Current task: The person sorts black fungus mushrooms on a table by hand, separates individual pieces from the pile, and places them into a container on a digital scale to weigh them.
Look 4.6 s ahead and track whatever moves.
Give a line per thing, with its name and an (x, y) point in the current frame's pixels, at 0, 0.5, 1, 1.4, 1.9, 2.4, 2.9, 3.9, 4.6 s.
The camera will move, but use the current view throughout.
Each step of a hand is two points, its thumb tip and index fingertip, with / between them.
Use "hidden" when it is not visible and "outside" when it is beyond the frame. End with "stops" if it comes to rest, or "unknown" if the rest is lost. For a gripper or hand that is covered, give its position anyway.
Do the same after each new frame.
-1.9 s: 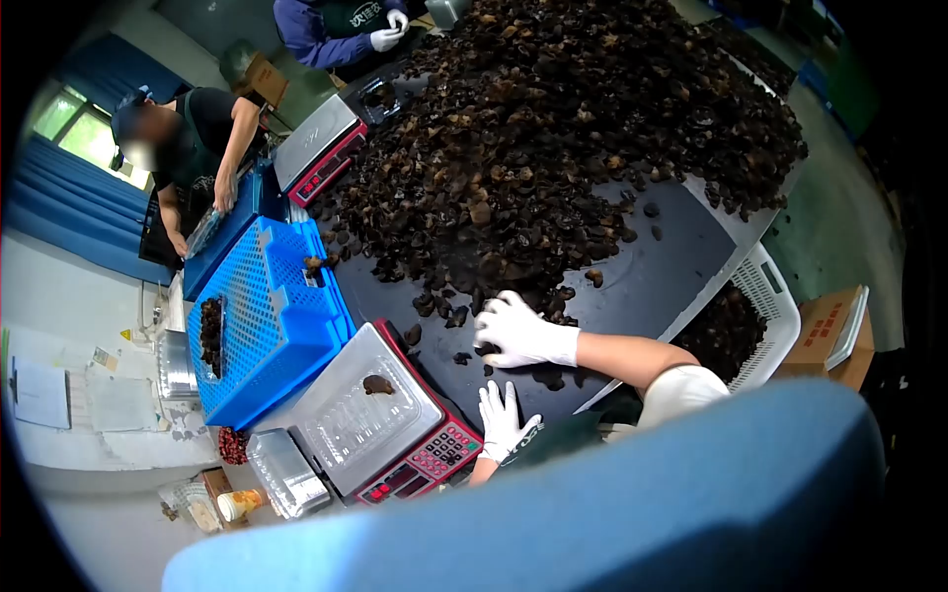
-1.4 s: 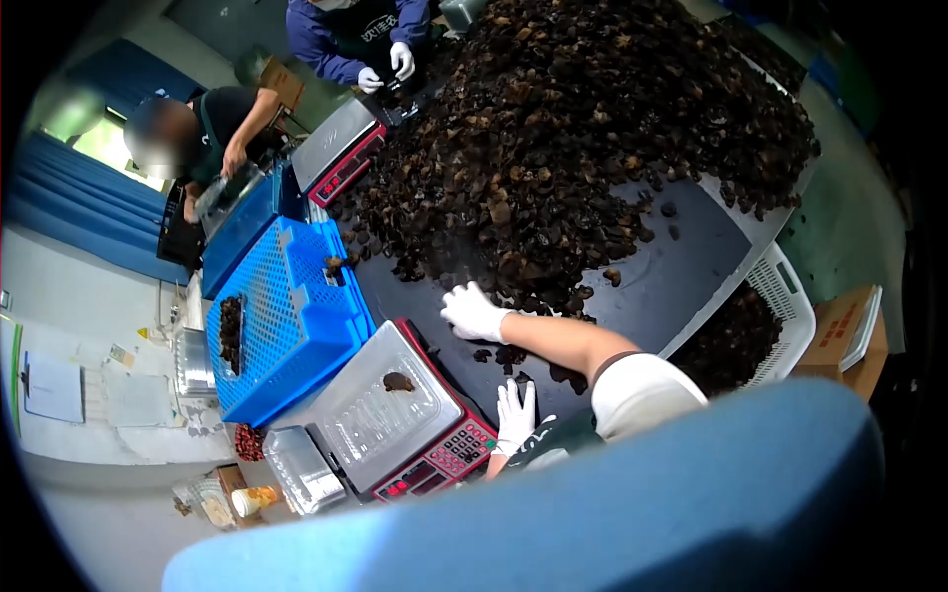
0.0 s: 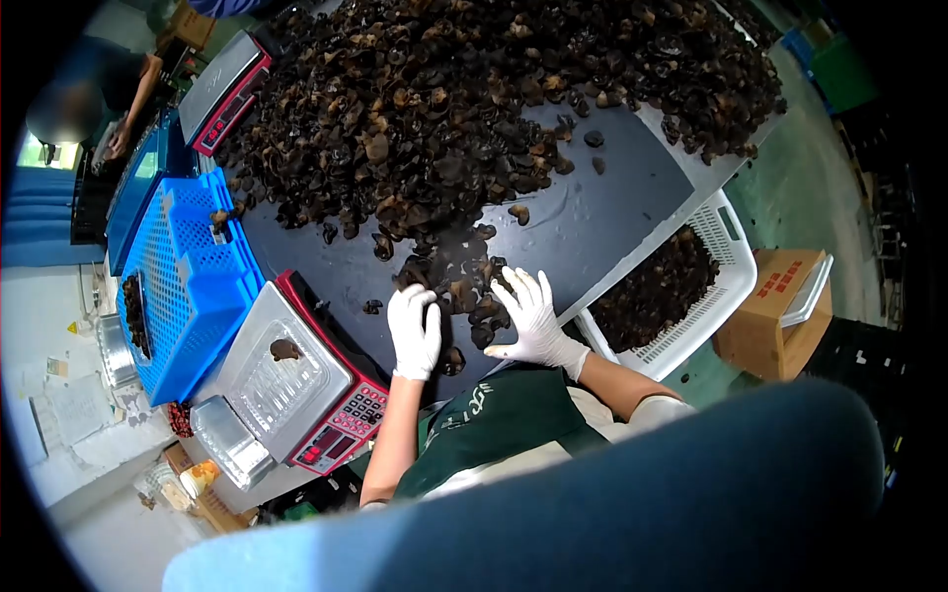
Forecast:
handful of black fungus: (467, 303) (433, 304) (447, 294) (451, 297) (436, 300) (436, 303) (416, 304) (421, 301) (267, 395)
left hand: (434, 309)/(432, 296) (461, 377)/(452, 351) (427, 342)/(414, 333) (404, 279)/(383, 258) (421, 347)/(411, 334) (427, 340)/(423, 332) (482, 338)/(481, 307) (420, 294)/(399, 277) (248, 395)/(249, 390)
right hand: (490, 350)/(496, 282) (455, 258)/(446, 241) (682, 235)/(640, 257) (464, 266)/(463, 234) (487, 316)/(473, 288) (477, 329)/(467, 312) (473, 377)/(457, 355) (438, 319)/(410, 287) (281, 412)/(242, 390)

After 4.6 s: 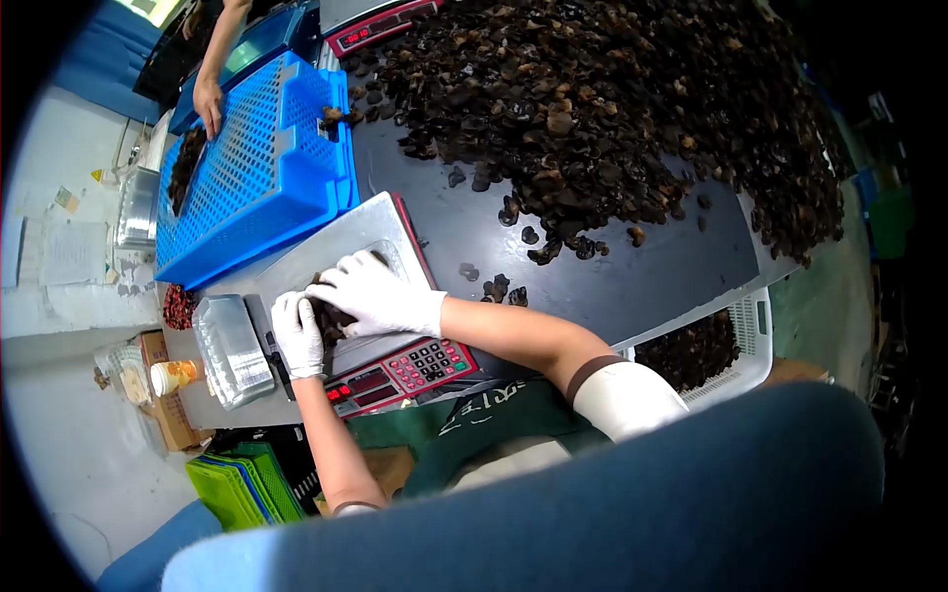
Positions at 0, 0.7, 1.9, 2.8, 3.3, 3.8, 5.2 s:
small clump of black fungus: (501, 292) (503, 302) (580, 277) (294, 330) hidden hidden hidden
left hand: (304, 301)/(305, 297) (283, 325)/(276, 301) (538, 246)/(539, 231) (302, 322)/(290, 313) (314, 323)/(301, 301) (280, 343)/(273, 321) (262, 364)/(252, 346)
right hand: (347, 332)/(313, 289) (489, 288)/(497, 246) (563, 294)/(567, 261) (565, 251)/(568, 246) (351, 325)/(344, 319) (366, 306)/(349, 264) (483, 238)/(476, 232)

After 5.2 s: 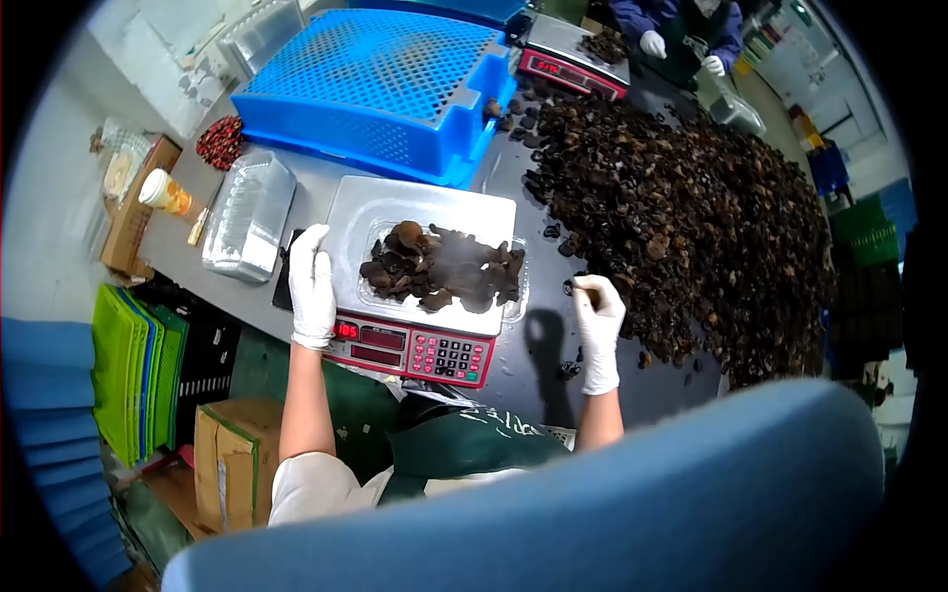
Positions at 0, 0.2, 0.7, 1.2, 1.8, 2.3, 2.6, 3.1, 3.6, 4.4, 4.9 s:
clear plastic tray: (441, 268) (441, 268) (441, 268) (436, 266) (415, 156) (368, 87) (346, 48) stops
clear plastic tray: hidden hidden hidden hidden hidden hidden (238, 213) (254, 210) (272, 158) (402, 248) (402, 248)
handful of black fungus: (441, 268) (441, 268) (441, 268) (441, 268) (410, 153) (367, 83) (346, 48) stops
handful of black fungus: hidden hidden hidden hidden hidden hidden hidden hidden (599, 320) (581, 337) (588, 358)
left hand: (321, 253)/(323, 229) (300, 259)/(303, 241) (293, 272)/(283, 251) (352, 278)/(350, 262) (342, 177)/(343, 162) (323, 120)/(318, 112) (309, 120)/(302, 106) (252, 206)/(250, 216) (261, 201)/(259, 201) (584, 319)/(588, 287) (567, 370)/(578, 360)
right hand: (576, 292)/(575, 284) (537, 298)/(542, 280) (592, 301)/(602, 278) (523, 308)/(524, 283) (496, 170)/(502, 149) (481, 144)/(474, 146) (526, 186)/(517, 180) (638, 309)/(631, 300) (620, 363)/(620, 352) (572, 360)/(587, 336) (587, 393)/(599, 374)

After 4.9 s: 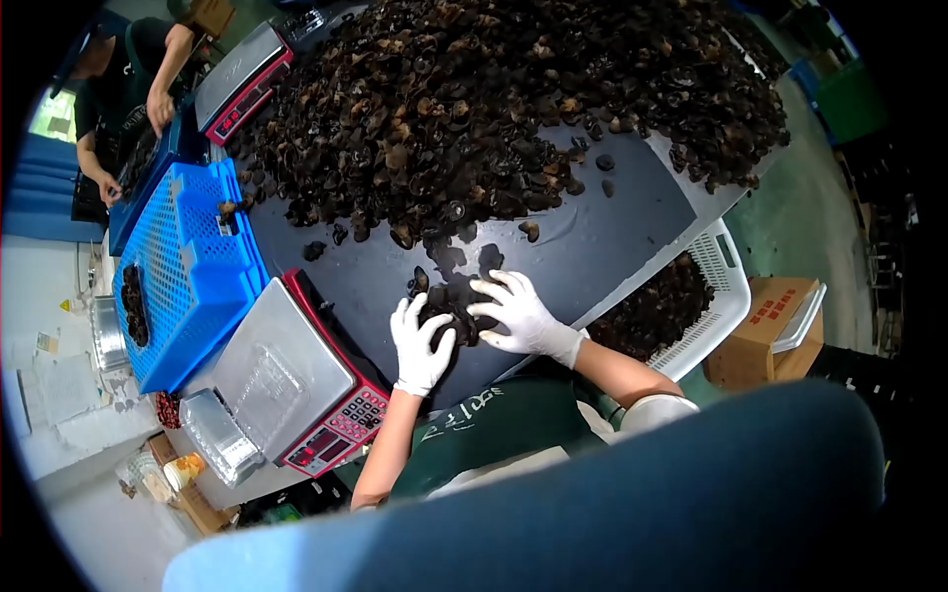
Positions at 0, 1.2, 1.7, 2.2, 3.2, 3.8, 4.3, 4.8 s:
handful of black fungus: (453, 306) (444, 305) (448, 319) (471, 305) (241, 417) (260, 400) stops
small clump of black fungus: hidden hidden hidden hidden (431, 350) (431, 350) (473, 355) (479, 357)
left hand: (449, 333)/(447, 317) (347, 256)/(343, 250) (431, 325)/(425, 305) (463, 332)/(409, 282) (240, 408)/(224, 398) (230, 426)/(211, 418) (491, 375)/(469, 312) (495, 352)/(493, 343)
right hand: (486, 334)/(475, 311) (470, 314)/(463, 292) (456, 330)/(447, 298) (510, 332)/(493, 258) (256, 417)/(234, 405) (403, 285)/(401, 268) (516, 263)/(513, 252) (480, 280)/(469, 269)

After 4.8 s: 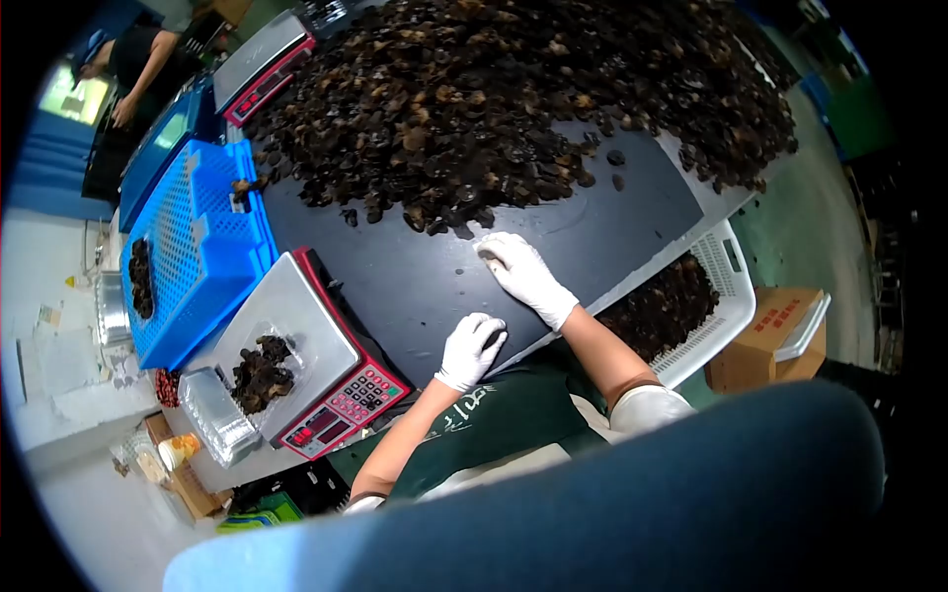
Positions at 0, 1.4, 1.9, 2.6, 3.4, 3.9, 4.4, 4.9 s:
handful of black fungus: (262, 374) (285, 367) (276, 376) (275, 375) (285, 370) stops
small clump of black fungus: (486, 339) (256, 386) hidden hidden hidden hidden hidden hidden
left hand: (502, 335)/(501, 326) (266, 376)/(247, 358) (227, 406)/(220, 391) (268, 398)/(261, 391) (238, 425)/(224, 418) (246, 436)/(233, 430) (236, 420)/(223, 415) (238, 421)/(230, 414)
right hand: (490, 262)/(480, 250) (303, 334)/(284, 324) (443, 240)/(443, 232) (309, 382)/(284, 376) (310, 344)/(292, 338) (383, 299)/(367, 290) (480, 286)/(477, 285) (590, 259)/(589, 254)

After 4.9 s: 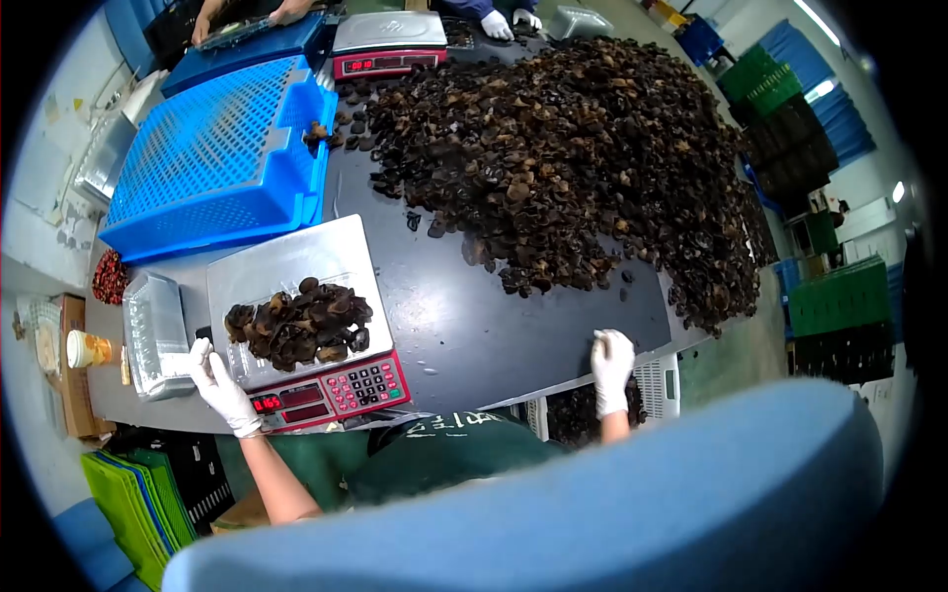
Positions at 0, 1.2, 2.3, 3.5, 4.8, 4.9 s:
handful of black fungus: (298, 324) (290, 330) (299, 327) (299, 327) (286, 329) (274, 318)
left hand: (210, 354)/(202, 341) (269, 374)/(256, 359) (370, 373)/(360, 353) (304, 349)/(294, 336) (237, 356)/(235, 346) (228, 346)/(226, 335)
right hand: (600, 339)/(601, 335) (335, 301)/(328, 295) (573, 383)/(579, 375) (453, 350)/(439, 345) (368, 326)/(361, 295) (357, 311)/(350, 279)

